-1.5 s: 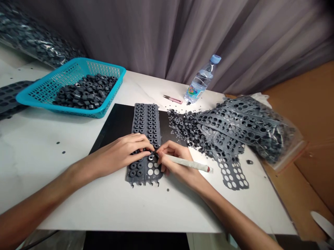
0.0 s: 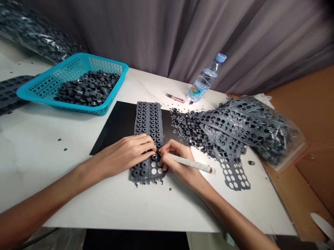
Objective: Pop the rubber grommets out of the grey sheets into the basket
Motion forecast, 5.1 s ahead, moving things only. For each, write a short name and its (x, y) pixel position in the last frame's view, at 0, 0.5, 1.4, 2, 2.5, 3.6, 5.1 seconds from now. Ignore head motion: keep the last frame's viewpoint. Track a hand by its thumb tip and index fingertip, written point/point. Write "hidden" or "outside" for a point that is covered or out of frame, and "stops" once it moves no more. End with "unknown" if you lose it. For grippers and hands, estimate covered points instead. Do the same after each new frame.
grey rubber grommet sheet: (148, 141) (148, 142) (139, 144) (125, 134) (127, 131) (124, 131) (127, 130)
white craft knife: (188, 162) (200, 162) (165, 118) (166, 125) (173, 123) (201, 147) (203, 148)
dark rubber grommet: hidden hidden hidden hidden hidden (171, 142) (166, 132)
left hand: (153, 153)/(155, 155) (151, 141)/(154, 136) (137, 133)/(147, 126) (124, 120)/(132, 120) (137, 120)/(145, 122) (167, 143)/(171, 142) (165, 128)/(170, 131)
right hand: (162, 155)/(162, 156) (171, 144)/(171, 149) (162, 110)/(159, 101) (158, 123)/(171, 128) (173, 120)/(177, 131) (176, 142)/(177, 143) (180, 138)/(180, 140)

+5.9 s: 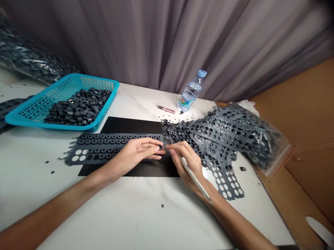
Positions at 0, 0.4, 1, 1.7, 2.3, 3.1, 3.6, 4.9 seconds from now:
white craft knife: (193, 176) (202, 162) (199, 164) (222, 151) (214, 158) (192, 162) (191, 166) (199, 163)
dark rubber grommet: hidden hidden hidden hidden hidden (163, 154) (151, 125) (164, 152)
left hand: (162, 147)/(163, 145) (161, 146)/(162, 146) (160, 149)/(161, 153) (162, 155)/(161, 153) (162, 153)/(163, 152) (161, 153)/(162, 152) (152, 128)/(152, 129) (162, 150)/(167, 150)
right hand: (172, 152)/(167, 149) (187, 139)/(184, 139) (173, 153)/(173, 154) (201, 136)/(202, 135) (187, 142)/(189, 143) (169, 156)/(170, 156) (168, 157)/(171, 159) (177, 148)/(177, 151)

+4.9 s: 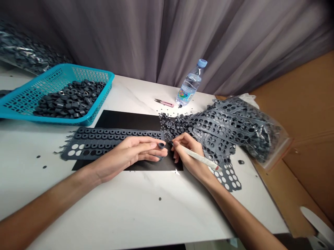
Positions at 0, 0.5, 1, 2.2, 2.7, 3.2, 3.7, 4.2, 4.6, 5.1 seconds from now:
white craft knife: (197, 156) (187, 166) (165, 165) stops
pink thread snips: (164, 103) (164, 103) (164, 103) (169, 134) (166, 137) (166, 137) (166, 138) (166, 139) (166, 139) (170, 137)
dark rubber grommet: (161, 145) (160, 147) (153, 134) (154, 137) (155, 139) (155, 139) (155, 139) stops
left hand: (159, 143)/(164, 143) (162, 151)/(166, 144) (156, 138)/(159, 131) (159, 141)/(156, 135) (159, 144)/(157, 136) (157, 144)/(156, 136) (157, 143)/(156, 137) (158, 145)/(157, 139) stops
right hand: (174, 142)/(175, 145) (170, 147)/(167, 145) (170, 118)/(164, 114) (175, 140)/(164, 133) (175, 143)/(163, 131) (175, 144)/(164, 131) (176, 144)/(165, 132) (176, 146)/(165, 132) (176, 146)/(165, 134) (179, 143)/(168, 133)

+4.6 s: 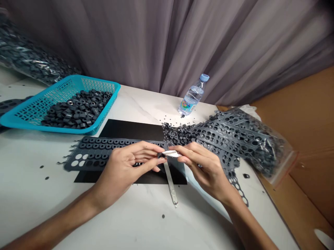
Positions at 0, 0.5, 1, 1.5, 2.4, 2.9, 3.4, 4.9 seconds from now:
pink thread snips: (172, 153) (176, 151) (171, 154) (183, 137) (177, 151) (175, 155) stops
left hand: (164, 158)/(164, 153) (165, 160)/(163, 153) (164, 159)/(163, 152) (166, 158)/(164, 154) (168, 160)/(165, 154) stops
right hand: (181, 159)/(171, 147) (184, 157)/(174, 146) (182, 160)/(171, 147) (188, 143)/(179, 136) (185, 157)/(173, 149) (184, 159)/(172, 150) stops

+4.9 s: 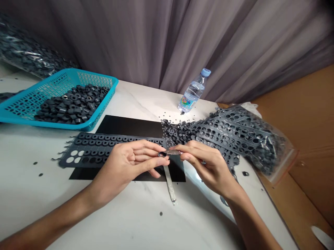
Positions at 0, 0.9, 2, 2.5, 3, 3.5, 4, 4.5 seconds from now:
white craft knife: (169, 178) (169, 178) (169, 178) (181, 186) (186, 170) (199, 175) (195, 172) (193, 172)
pink thread snips: (174, 152) (178, 132) (162, 107) stops
left hand: (168, 158)/(164, 152) (168, 161)/(164, 156) (176, 131)/(182, 128) (156, 156)/(160, 155) (157, 164)/(159, 163) stops
right hand: (182, 156)/(169, 149) (181, 136)/(174, 135) (166, 96)/(164, 95) (173, 165)/(166, 146) (188, 152)/(190, 150) (171, 158)/(173, 164) (167, 162)/(169, 164) (166, 164)/(166, 164)

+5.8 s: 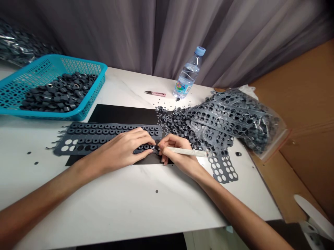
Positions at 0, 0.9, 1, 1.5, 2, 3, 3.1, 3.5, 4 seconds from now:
white craft knife: (185, 151) (194, 148) (191, 147) (189, 149) (187, 156) (160, 160) stops
pink thread snips: (156, 93) (156, 93) (156, 93) (156, 93) (156, 93) (155, 92) (154, 90) (166, 116) (165, 127)
dark rubber grommet: (156, 147) (152, 133) (153, 135) (155, 138) (155, 139) (144, 119) (145, 120) (149, 123) (152, 127)
left hand: (152, 149)/(155, 147) (150, 134)/(155, 130) (151, 134)/(157, 132) (153, 137)/(159, 135) (153, 137)/(160, 135) (147, 121)/(153, 115) (148, 123)/(153, 116) (151, 126)/(152, 120) (153, 131)/(155, 121)
right hand: (161, 149)/(161, 148) (167, 137)/(167, 139) (167, 137)/(167, 139) (164, 140)/(166, 141) (164, 139)/(163, 140) (158, 92)/(156, 94) (161, 90)/(158, 91) (173, 119)/(165, 123) (174, 134)/(162, 123)

